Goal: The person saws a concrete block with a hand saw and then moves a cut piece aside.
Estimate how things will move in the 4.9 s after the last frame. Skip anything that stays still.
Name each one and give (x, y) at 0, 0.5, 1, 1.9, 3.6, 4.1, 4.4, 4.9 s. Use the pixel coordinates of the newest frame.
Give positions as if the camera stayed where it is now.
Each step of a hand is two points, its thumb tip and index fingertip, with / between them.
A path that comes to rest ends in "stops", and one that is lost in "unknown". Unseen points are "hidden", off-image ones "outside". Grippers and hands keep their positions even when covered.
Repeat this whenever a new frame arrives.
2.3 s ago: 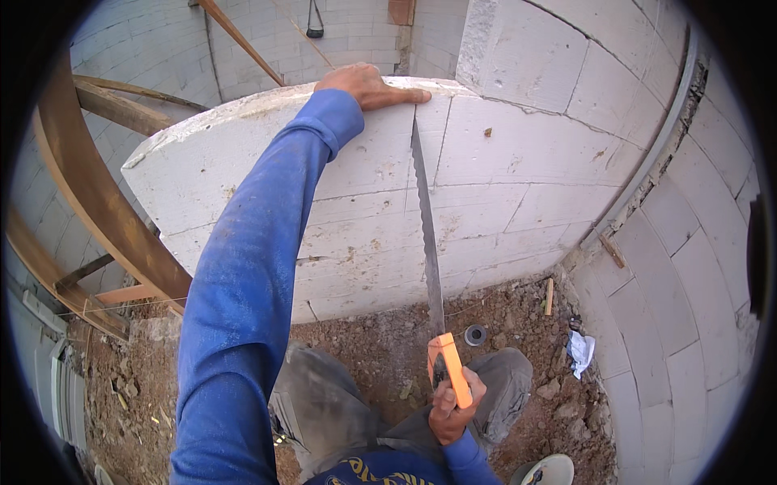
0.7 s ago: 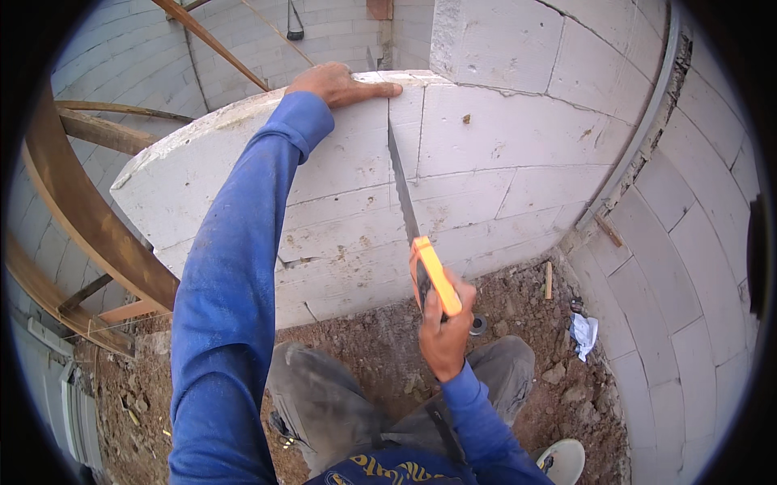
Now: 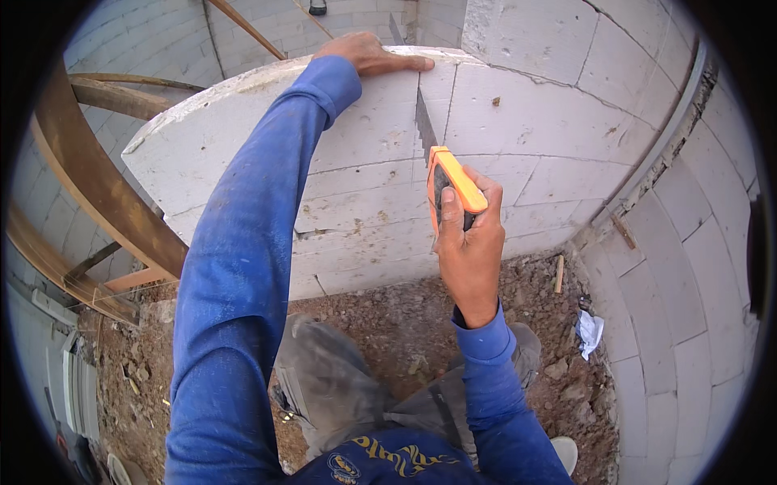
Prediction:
hand saw with orange handle: (437, 155) (448, 310) (434, 163) (432, 165) (442, 181) (451, 184) (451, 287) (440, 265)
left hand: (428, 71)/(379, 62) (434, 73)/(384, 59) (437, 76)/(380, 52) (271, 353)/(284, 351) unknown
right hand: (451, 193)/(467, 171) (447, 367)/(463, 350) (451, 208)/(466, 188) (452, 205)/(462, 190) (461, 221)/(475, 201) (458, 221)/(473, 202) (469, 228)/(482, 210) (449, 332)/(462, 316)

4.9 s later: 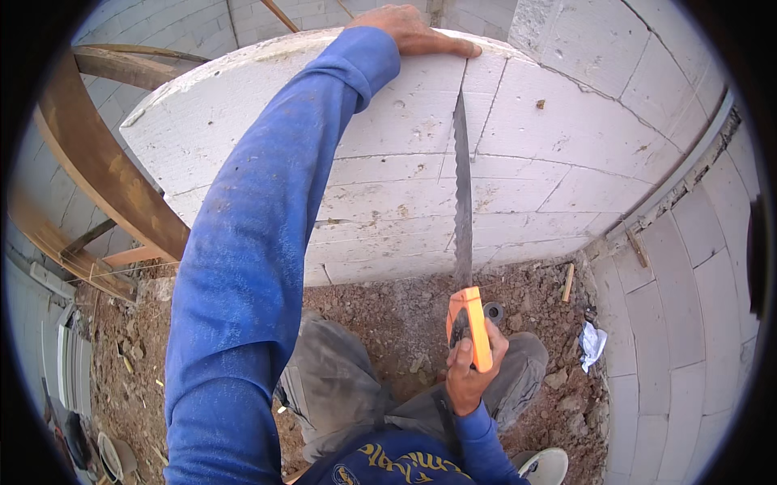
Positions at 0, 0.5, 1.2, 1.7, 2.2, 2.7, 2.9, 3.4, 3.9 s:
hand saw with orange handle: (464, 274) (457, 269) (457, 293) (455, 289) (457, 310) (458, 312) (481, 174) (478, 193) (476, 223)
left hand: (469, 54)/(412, 41) (474, 67)/(420, 45) (472, 64)/(417, 40) (476, 58)/(411, 43) (478, 63)/(419, 43) (474, 67)/(417, 43) (478, 68)/(426, 43) (454, 71)/(413, 36) (471, 70)/(418, 42)
right hand: (466, 347)/(479, 330) (460, 333)/(482, 319) (456, 336)/(477, 321) (454, 331)/(473, 317) (453, 357)/(472, 343) (453, 362)/(476, 348) (476, 247)/(498, 225) (470, 261)/(498, 235) (484, 281)/(504, 258)

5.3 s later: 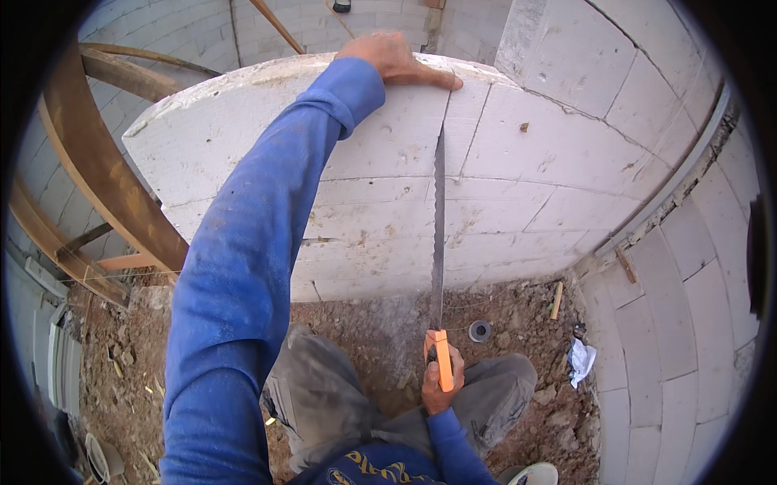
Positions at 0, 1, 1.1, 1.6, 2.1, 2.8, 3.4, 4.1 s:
hand saw with orange handle: (436, 310) (462, 200) (460, 201) (448, 190) (435, 200) (444, 267) (436, 316) (443, 320)
right hand: (433, 360)/(449, 340) (474, 259)/(485, 248) (470, 261)/(482, 250) (465, 256)/(481, 237) (449, 267)/(460, 248) (446, 318)/(463, 296) (436, 352)/(448, 331) (446, 387)/(461, 363)

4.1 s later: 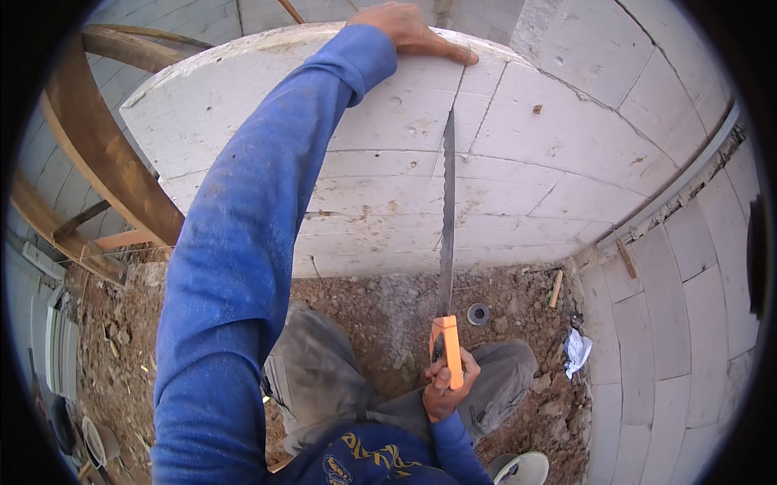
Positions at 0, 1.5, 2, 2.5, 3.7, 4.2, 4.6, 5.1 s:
hand saw with orange handle: (446, 299) (453, 222) (452, 209) (448, 223) (469, 208) (458, 194) (453, 215) (447, 227)
left hand: (472, 60)/(410, 41) (471, 58)/(411, 40) (471, 61)/(410, 41) (472, 61)/(412, 43) (442, 61)/(404, 28) (445, 71)/(410, 32) (464, 70)/(418, 26) (462, 70)/(411, 40)
right hand: (446, 369)/(462, 345) (464, 287)/(478, 272) (460, 268)/(475, 248) (450, 277)/(466, 256) (464, 266)/(474, 241) (466, 253)/(474, 229) (472, 275)/(475, 253) (458, 285)/(463, 264)

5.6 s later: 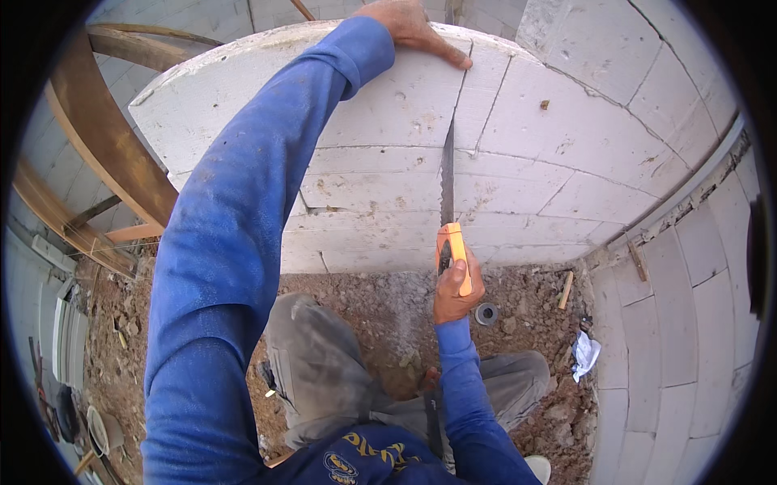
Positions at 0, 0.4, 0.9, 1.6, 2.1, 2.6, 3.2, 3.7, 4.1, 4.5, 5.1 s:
hand saw with orange handle: (448, 222) (443, 265) (459, 245) (460, 318) (454, 313) (441, 314) (448, 308) (443, 308) (438, 282) (445, 212) (431, 224)
left hand: (463, 66)/(411, 36) (466, 67)/(414, 36) (457, 74)/(414, 31) (464, 70)/(419, 30) (477, 73)/(434, 32) (470, 71)/(429, 32) (475, 67)/(437, 28) (469, 56)/(431, 16) (464, 51)/(406, 28) (468, 57)/(406, 34) (453, 53)/(407, 24)
right hand: (457, 273)/(462, 256) (448, 315)/(458, 296) (470, 293)/(475, 271) (469, 360)/(476, 336) (458, 358)/(469, 333) (452, 343)/(461, 312) (460, 342)/(469, 319) (453, 350)/(465, 325) (446, 331)/(449, 306) (454, 260)/(460, 239) (429, 267)/(443, 248)

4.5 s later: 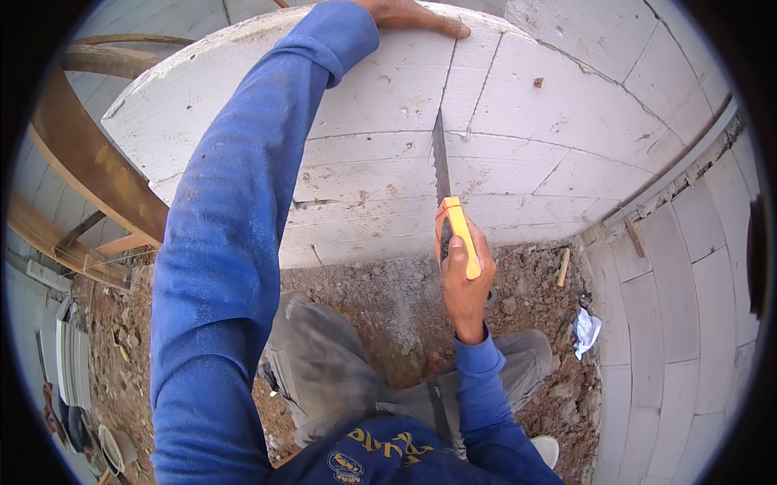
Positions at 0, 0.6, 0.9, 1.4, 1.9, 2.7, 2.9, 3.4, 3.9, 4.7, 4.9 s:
hand saw with orange handle: (447, 198) (433, 210) (434, 247) (457, 182) (456, 192) (446, 250) (442, 226) (473, 304) (469, 324) (461, 186) (446, 269)
left hand: (465, 36)/(397, 15) (449, 33)/(397, 5) (446, 33)/(398, 7) (469, 42)/(415, 14) (465, 35)/(399, 16) (477, 50)/(419, 10) (474, 49)/(419, 4) (460, 36)/(401, 4) (473, 36)/(402, 17) stops
right hand: (459, 247)/(463, 224) (433, 255)/(446, 234) (437, 306)/(457, 280) (467, 235)/(474, 211) (461, 242)/(466, 219) (454, 295)/(455, 277) (449, 264)/(457, 246) (489, 370)/(509, 341) (474, 388)/(487, 369) (471, 246)/(490, 230) (454, 328)/(472, 313)

